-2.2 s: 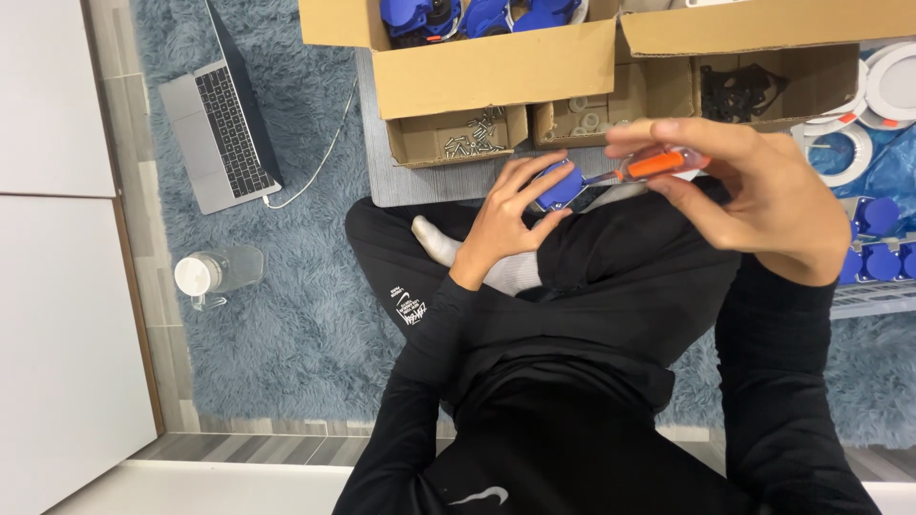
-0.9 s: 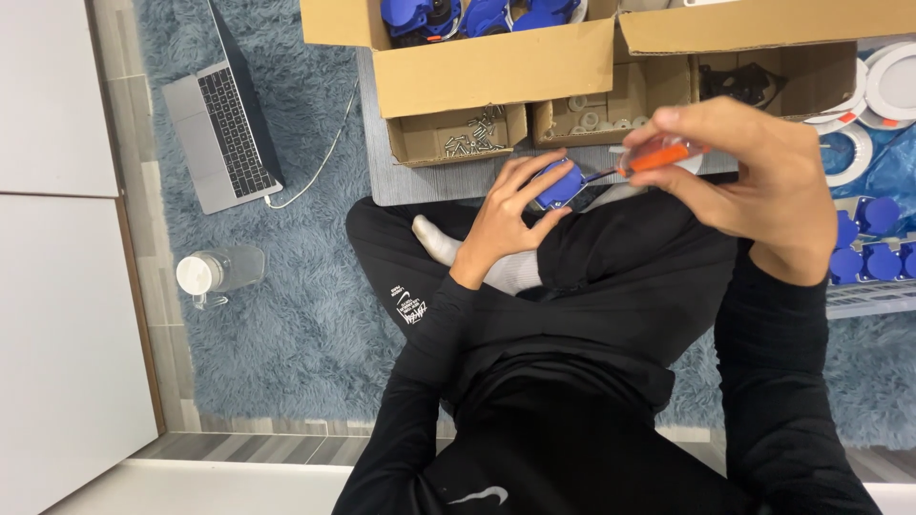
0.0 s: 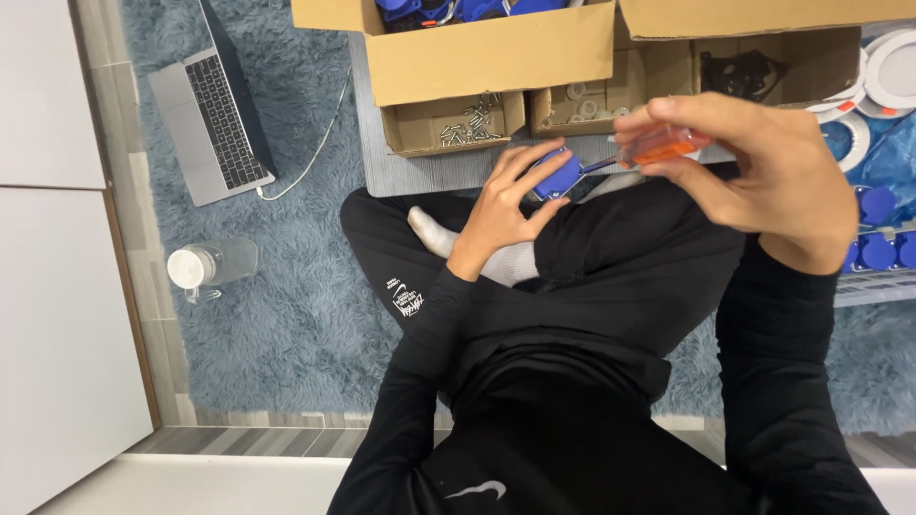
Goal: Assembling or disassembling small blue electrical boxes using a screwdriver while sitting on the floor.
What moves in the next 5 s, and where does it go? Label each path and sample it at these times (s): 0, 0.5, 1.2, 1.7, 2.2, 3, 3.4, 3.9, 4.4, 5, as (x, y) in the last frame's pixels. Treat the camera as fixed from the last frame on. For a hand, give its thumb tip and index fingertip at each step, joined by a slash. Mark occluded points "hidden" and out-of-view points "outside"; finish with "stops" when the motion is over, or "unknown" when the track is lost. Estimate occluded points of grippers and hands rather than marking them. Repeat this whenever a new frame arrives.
orange-handled screwdriver: (647, 150) (655, 140) (648, 146) (644, 152) (648, 152) (712, 198) (533, 311) (543, 330) stops
assembled blue and white socket box: (555, 173) (556, 173) (556, 173) (557, 173) (556, 174) (553, 171) (553, 173) (563, 210) (578, 252) (564, 255)
left hand: (562, 202)/(567, 156) (563, 202)/(569, 155) (564, 201)/(569, 155) (565, 202)/(570, 156) (565, 203)/(570, 157) (559, 198)/(567, 153) (565, 192)/(561, 142) (577, 237)/(564, 187) (578, 296)/(569, 219) (567, 282)/(560, 234)
right hand: (649, 176)/(649, 104) (609, 120)/(686, 77) (631, 168)/(657, 97) (590, 125)/(660, 81) (633, 178)/(649, 112) (651, 197)/(675, 161) (527, 324)/(523, 308) (596, 230)/(578, 226) (604, 256)/(599, 213) (598, 258)/(578, 222)

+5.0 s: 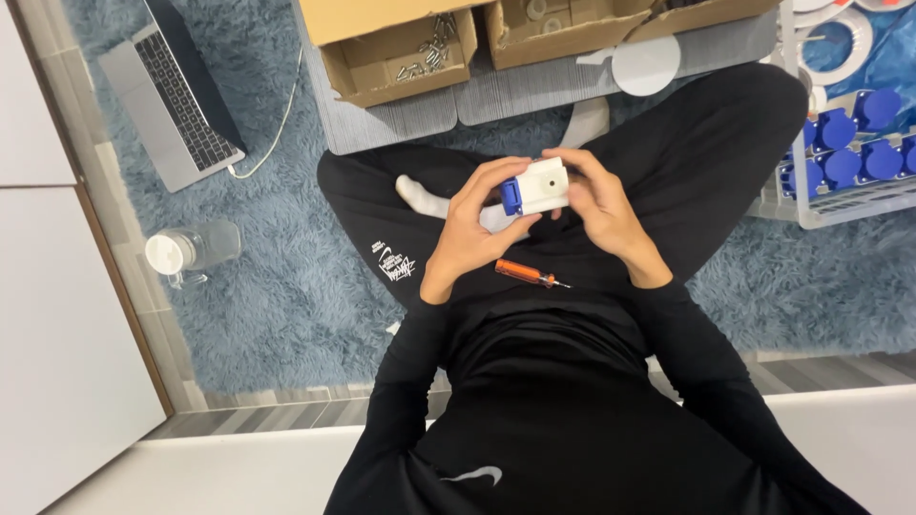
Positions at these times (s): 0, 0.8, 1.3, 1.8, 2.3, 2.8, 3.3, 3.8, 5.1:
assembled blue and white socket box: (535, 187) (527, 183) (519, 178) (520, 182) stops
left hand: (540, 215)/(526, 163) (540, 214)/(516, 146) (526, 201)/(508, 150) (536, 216)/(506, 141) (537, 220)/(516, 156) (534, 212)/(510, 145) (537, 218)/(520, 164) (522, 203)/(510, 154) (532, 217)/(508, 151)
right hand: (571, 186)/(549, 153) (547, 189)/(542, 143) (534, 214)/(535, 132) (533, 209)/(531, 147) (552, 198)/(544, 127) (531, 216)/(535, 147) (558, 173)/(535, 147) (534, 214)/(529, 164) (538, 202)/(538, 141)

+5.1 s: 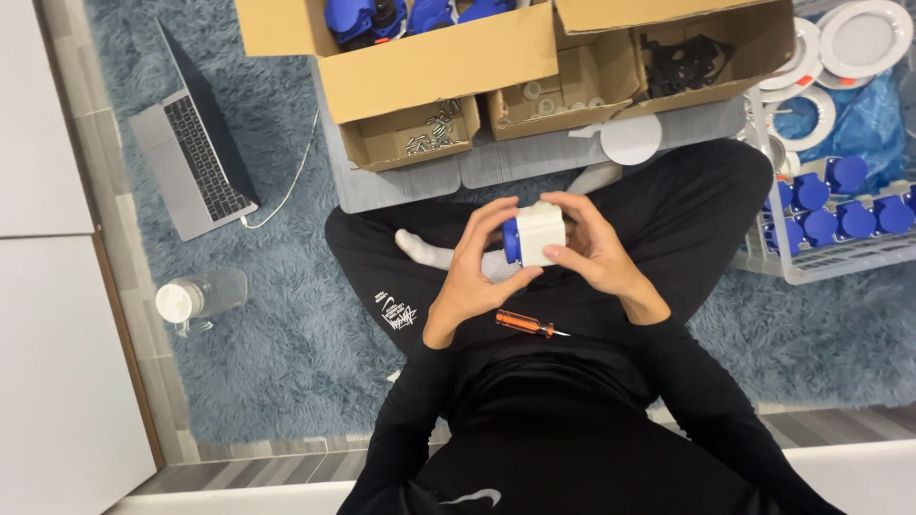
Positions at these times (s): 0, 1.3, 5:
assembled blue and white socket box: (535, 236) (857, 212) hidden
left hand: (541, 268)/(519, 208) (519, 268)/(519, 233) (549, 211)/(509, 176)
right hand: (545, 253)/(546, 197) (870, 231)/(825, 185) (758, 115)/(758, 104)

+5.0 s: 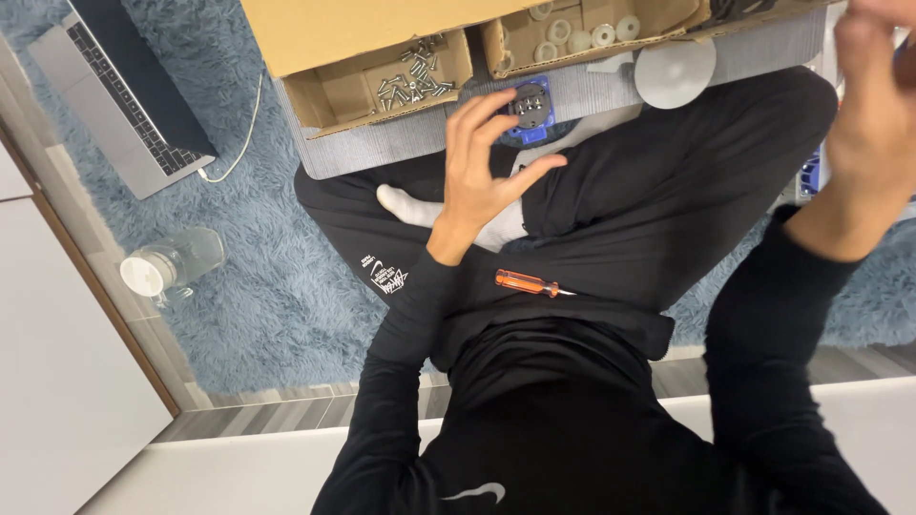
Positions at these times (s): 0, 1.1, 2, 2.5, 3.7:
left hand: (562, 157)/(515, 119) (519, 136)/(526, 130) (510, 133)/(516, 119) (520, 137)/(518, 127) (542, 147)/(515, 104)
right hand: (852, 22)/(857, 6) (558, 126)/(568, 104) (553, 116)/(552, 110) (555, 124)/(553, 122) (574, 121)/(572, 113)

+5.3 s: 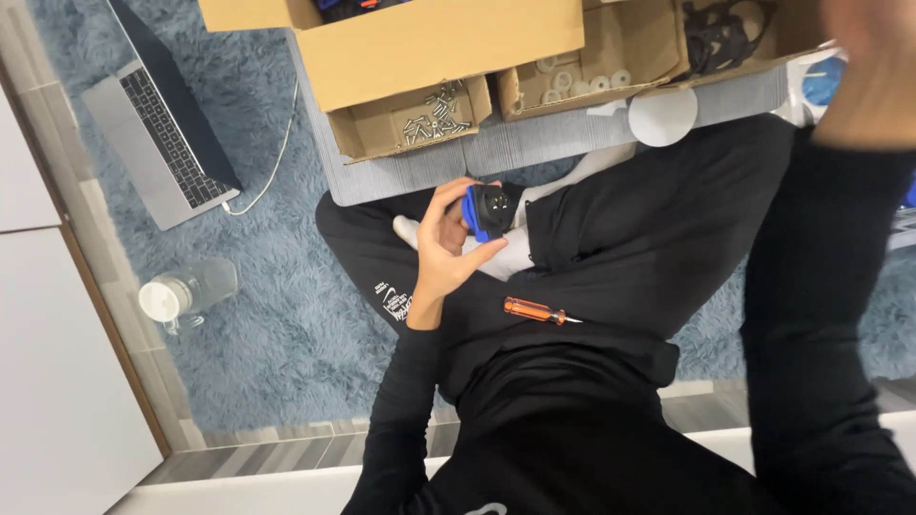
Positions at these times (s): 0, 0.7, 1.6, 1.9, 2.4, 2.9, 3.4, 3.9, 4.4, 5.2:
blue socket cover with black insert: (487, 212) (480, 207) (526, 234) (528, 240) (539, 263) (517, 262) (490, 233) (469, 232) (470, 224) (492, 231)
white socket housing: hidden (559, 197) (563, 230) (562, 232) (567, 243) (519, 225) (494, 197) (486, 204) (491, 200) (496, 201)
small white grommet: hidden hidden hidden hidden hidden hidden hidden hidden (569, 186) (532, 206)
left hand: (512, 242)/(478, 188) (493, 240)/(463, 174) (533, 257)/(527, 208) (532, 258)/(531, 219) (533, 279)/(541, 240) (525, 282)/(512, 201) (495, 247)/(472, 181) (478, 247)/(469, 180) (469, 234)/(473, 180) (505, 240)/(478, 183)
right hand: (877, 21)/outside (590, 211)/(555, 183) (574, 231)/(538, 196) (575, 236)/(543, 203) (582, 246)/(550, 213) (589, 187)/(578, 168) (550, 83)/(569, 86) (569, 86)/(571, 69) (560, 200)/(564, 180) (535, 217)/(530, 202)

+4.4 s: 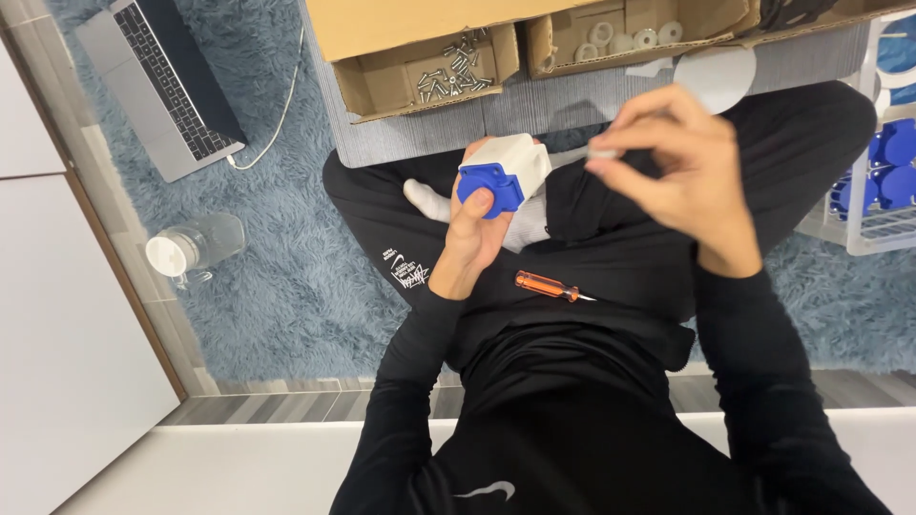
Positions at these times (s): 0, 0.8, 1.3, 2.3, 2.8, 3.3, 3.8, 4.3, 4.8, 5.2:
orange-handled screwdriver: (554, 288) (554, 288) (554, 288) (554, 288) (543, 285) (574, 258) (758, 161) (541, 68) (611, 58) (675, 72)
blue socket cover with black insert: (488, 189) (516, 197) (520, 196) (565, 215) (550, 143) (552, 119) (548, 110) stops
white socket housing: (512, 163) (520, 164) (524, 164) (552, 179) (530, 144) (539, 122) (543, 111) stops
small white grommet: (603, 152) (559, 173) (563, 174) hidden hidden hidden hidden hidden hidden hidden
small metal screw: hidden hidden hidden hidden hidden hidden hidden hidden (429, 64) (446, 98)
left hand: (487, 200)/(493, 140) (526, 209)/(498, 144) (527, 207)/(505, 147) (582, 238)/(534, 150) (569, 171)/(522, 111) (574, 149)/(523, 87) (566, 140)/(514, 81) (543, 185)/(507, 154) (535, 203)/(513, 178) (460, 164)/(434, 131)
right hand: (590, 167)/(598, 144) (561, 185)/(557, 167) (571, 180)/(568, 178) (592, 167)/(575, 163) (528, 292)/(532, 266) (561, 276)/(571, 256) (797, 161)/outside (540, 70)/(590, 23) (660, 41)/outside (762, 44)/outside

